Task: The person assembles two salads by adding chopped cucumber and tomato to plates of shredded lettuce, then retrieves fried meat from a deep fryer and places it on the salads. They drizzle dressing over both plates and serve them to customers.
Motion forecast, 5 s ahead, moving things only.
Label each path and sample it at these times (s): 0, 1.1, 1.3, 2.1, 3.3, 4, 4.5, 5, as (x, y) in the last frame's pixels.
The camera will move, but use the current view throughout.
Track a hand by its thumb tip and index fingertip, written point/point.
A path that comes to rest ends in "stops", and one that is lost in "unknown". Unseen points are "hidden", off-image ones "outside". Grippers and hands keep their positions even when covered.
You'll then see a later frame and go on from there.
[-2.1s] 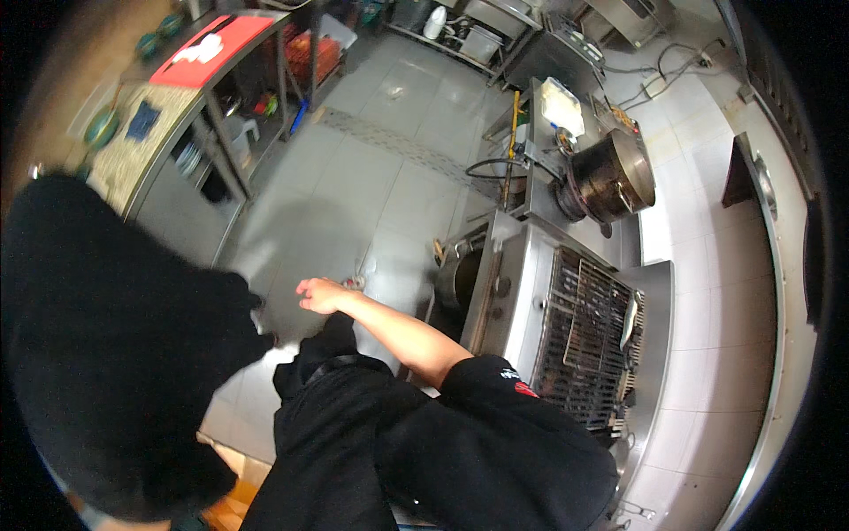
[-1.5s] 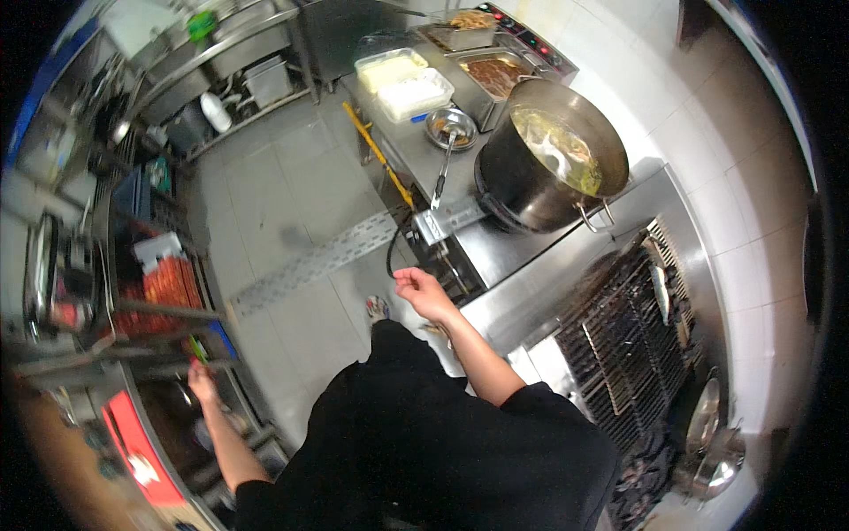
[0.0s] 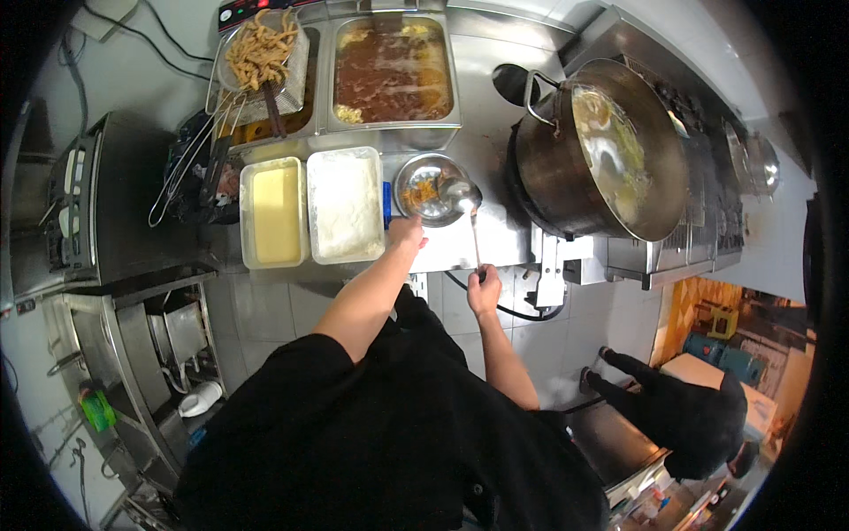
shallow steel dish: (428, 190) (304, 259) (258, 288) (150, 251) (127, 180) (163, 107) (193, 82) (134, 122)
steel ladle: (468, 212) (447, 200) (438, 202) (429, 210) stops
left hand: (418, 213)/(418, 225) (286, 293)/(291, 285) (258, 325)/(260, 317) (159, 283)/(161, 279) (137, 223)/(141, 213) (159, 136)/(170, 130) (183, 109)/(192, 105) (128, 154)/(135, 147)
right hand: (474, 273)/(478, 272) (473, 240)/(478, 234) (472, 232)/(480, 219) (197, 230)/(213, 216) (285, 78)/(261, 40) (278, 52)/(264, 38) (202, 79)/(193, 61) (196, 291)/(203, 275)

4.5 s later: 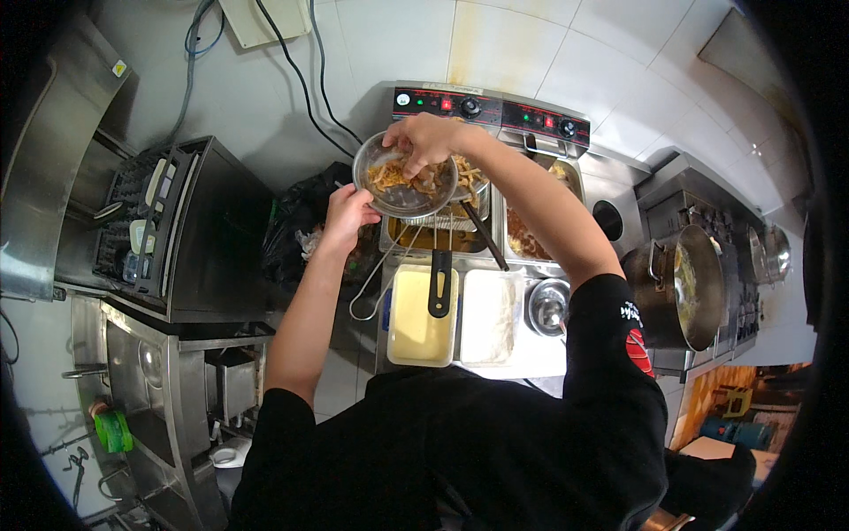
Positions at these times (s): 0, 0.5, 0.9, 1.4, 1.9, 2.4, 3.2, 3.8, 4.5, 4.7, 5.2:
shallow steel dish: (405, 175) (328, 188) (307, 199) (313, 196) (321, 192) (379, 166) (425, 156) (435, 161) (441, 167) (438, 165) (435, 157)
wire mesh skimmer: (463, 177) (463, 177) (463, 177) (444, 166) (434, 142) (430, 126) (480, 135) (480, 131) (472, 123) (465, 119) (461, 99)
batch of fried meat strips: (463, 173) (463, 173) (463, 173) (444, 164) (432, 139) (429, 125) (476, 138) (461, 150) (449, 161) (446, 156) (439, 152)
left hand: (368, 193)/(375, 191) (288, 214)/(295, 209) (270, 229)/(274, 225) (275, 225)/(280, 221) (288, 216)/(296, 212) (348, 178)/(357, 176) (414, 170)/(417, 171) (423, 175)/(425, 177) (421, 186)/(421, 184) (419, 188)/(421, 183) (414, 180)/(417, 174)
right hand: (409, 175)/(391, 146) (434, 399)/(411, 379) (383, 255)/(378, 250) (379, 267)/(387, 250) (386, 263)/(392, 245) (495, 281)/(481, 257) (544, 269)/(536, 249) (542, 266)/(532, 242) (542, 257)/(531, 235) (545, 253)/(538, 229) (556, 256)/(549, 232)

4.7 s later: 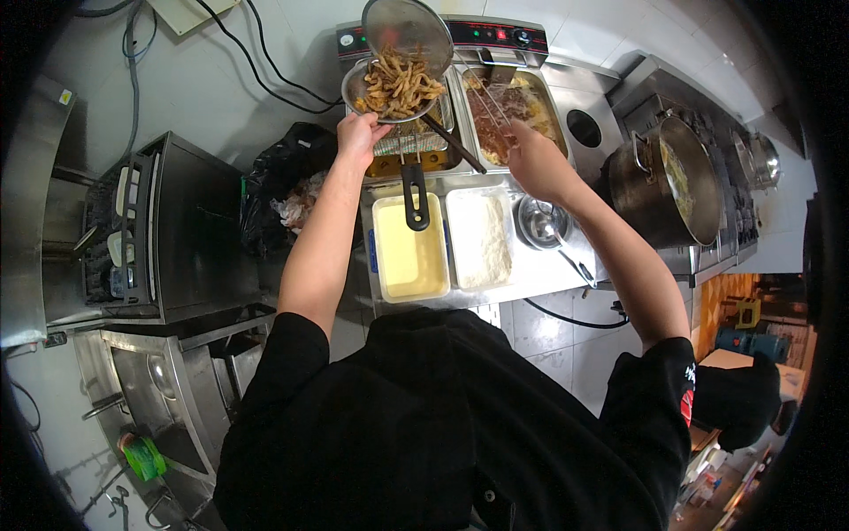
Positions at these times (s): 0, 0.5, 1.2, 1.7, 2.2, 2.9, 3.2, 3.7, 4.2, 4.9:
shallow steel dish: (390, 89) (386, 82) (378, 78) (345, 81) (304, 123) (308, 133) (312, 134) (315, 135) stops
wire mesh skimmer: (409, 40) (400, 21) outside (495, 18) (521, 108) (521, 121) (517, 126) (513, 128) (526, 106) (508, 101)
batch of fried meat strips: (399, 84) (391, 81) (381, 78) (344, 82) (309, 121) (314, 131) (319, 132) (321, 134) stops
left hand: (376, 115)/(377, 110) (370, 109)/(371, 103) (357, 108)/(360, 103) (318, 109)/(326, 105) (269, 159)/(275, 157) (274, 169)/(279, 163) (275, 170)/(281, 163) (278, 170)/(284, 164) stops
right hand: (517, 145)/(505, 124) (529, 145)/(517, 123) (548, 136)/(532, 108) (580, 158)/(568, 134) (602, 202)/(594, 195) (597, 198)/(588, 195) (592, 193)/(577, 191) (590, 197)/(575, 192) (596, 189)/(582, 177) (565, 181)/(555, 174)

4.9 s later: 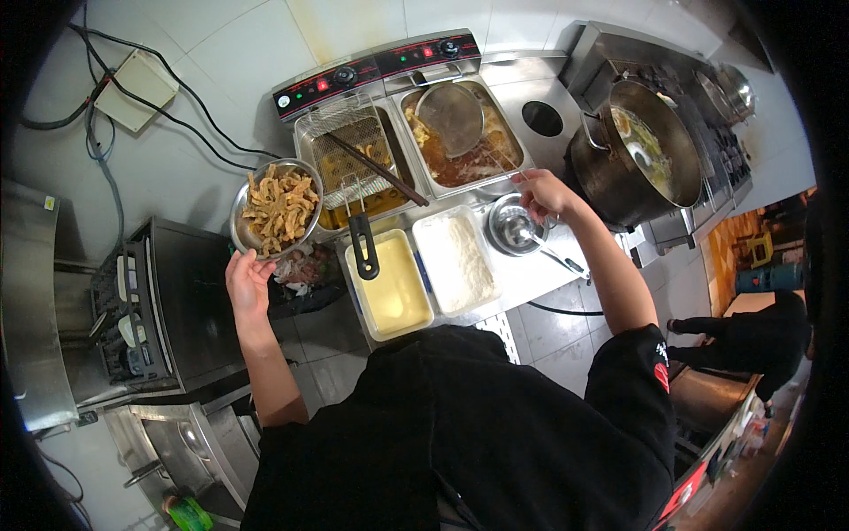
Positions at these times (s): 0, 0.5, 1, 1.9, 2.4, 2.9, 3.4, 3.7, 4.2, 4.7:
shallow steel dish: (276, 208) (273, 213) (275, 212) (285, 201) (326, 147) (352, 131) (280, 157) (259, 196) (266, 234) (267, 241)
wire mesh skimmer: (451, 121) (460, 120) (470, 114) (454, 132) (459, 102) (392, 48) (453, 109) (446, 99) (442, 130) (500, 129)
batch of fried meat strips: (280, 208) (277, 212) (280, 210) (288, 201) (327, 149) (355, 132) (282, 156) (263, 194) (269, 232) (273, 238)
left hand: (249, 250)/(253, 243) (248, 252)/(251, 245) (248, 251)/(251, 246) (258, 242)/(262, 236) (301, 177)/(306, 173) (327, 158)/(331, 153) (258, 194)/(261, 187) (242, 237)/(244, 230) (249, 276)/(247, 270) (249, 285)/(247, 279)
right hand: (524, 188)/(514, 182) (556, 202)/(541, 193) (572, 203)/(564, 195) (533, 202)/(521, 196) (555, 187)/(539, 180) (536, 163)/(513, 145) (546, 188)/(545, 181) (539, 191)/(532, 179) (521, 213)/(518, 196) (520, 227)/(529, 208)

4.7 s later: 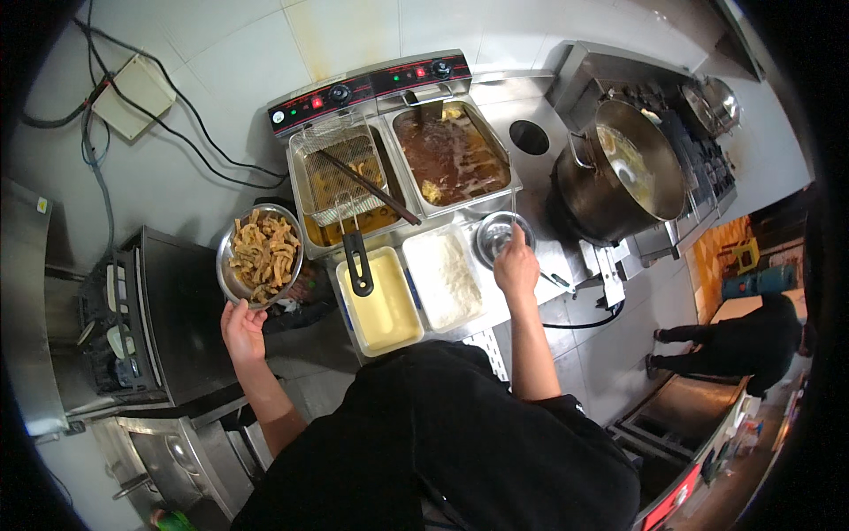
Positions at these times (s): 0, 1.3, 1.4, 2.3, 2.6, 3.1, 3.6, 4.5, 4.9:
shallow steel dish: (260, 256) (260, 256) (260, 257) (257, 269) (252, 273) (256, 268) (261, 264) (256, 281) (266, 284)
wire mesh skimmer: (488, 149) (480, 160) (475, 162) (451, 159) (443, 160) (447, 159) (456, 159) (459, 160) (470, 156)
batch of fried meat strips: (265, 254) (264, 255) (264, 256) (261, 268) (256, 271) (260, 267) (266, 262) (261, 279) (271, 282)
left hand: (241, 300)/(240, 293) (238, 304)/(238, 296) (239, 303)/(239, 295) (237, 317)/(238, 304) (234, 321)/(235, 307) (237, 315)/(238, 304) (240, 312)/(242, 297) (242, 330)/(242, 318) (251, 334)/(252, 322)
right hand: (507, 244)/(516, 225) (511, 234)/(511, 219) (507, 236)/(505, 224) (515, 208)/(504, 205) (514, 208)/(500, 204) (531, 214)/(515, 210) (527, 207)/(521, 209) (500, 171)/(503, 152) (368, 168)/(371, 165)

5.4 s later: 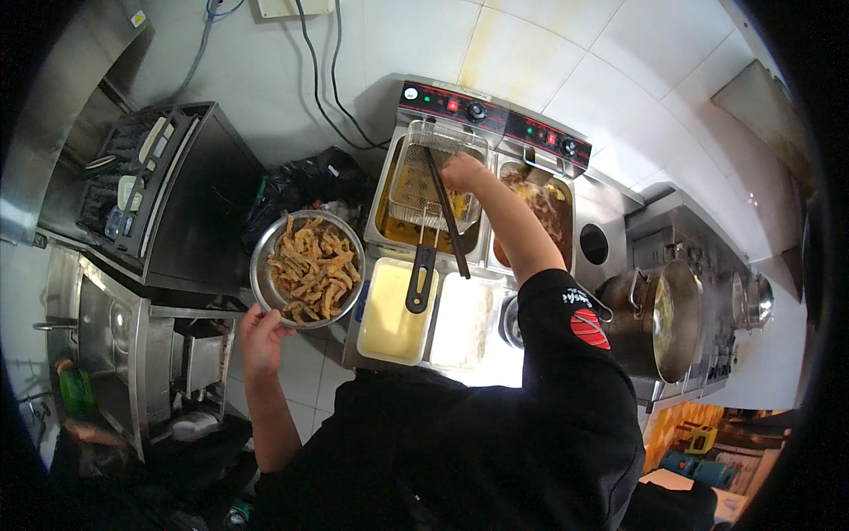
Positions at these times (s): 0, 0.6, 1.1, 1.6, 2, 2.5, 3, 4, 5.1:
shallow steel dish: (308, 268) (319, 260) (391, 265) (505, 434) (556, 478) (607, 487) (663, 469) (710, 447) (754, 352)
batch of fried meat strips: (313, 268) (324, 259) (397, 266) (506, 437) (556, 480) (606, 488) (662, 470) (709, 448) (754, 352)
left hand: (273, 308)/(278, 300) (284, 299)/(292, 290) (340, 294)/(351, 284) (465, 422)/(466, 424) (540, 463)/(544, 463) (606, 474)/(605, 476) (663, 459)/(661, 459) (711, 439)/(713, 435) (752, 354)/(751, 348)
right hand: (456, 187)/(455, 183) (470, 147)/(469, 135) (454, 242)/(438, 197) (455, 483)/(441, 486) (411, 503)/(403, 506) (499, 510)/(496, 508) (512, 505)/(509, 503) (627, 492)/(625, 491) (706, 428)/(705, 428)

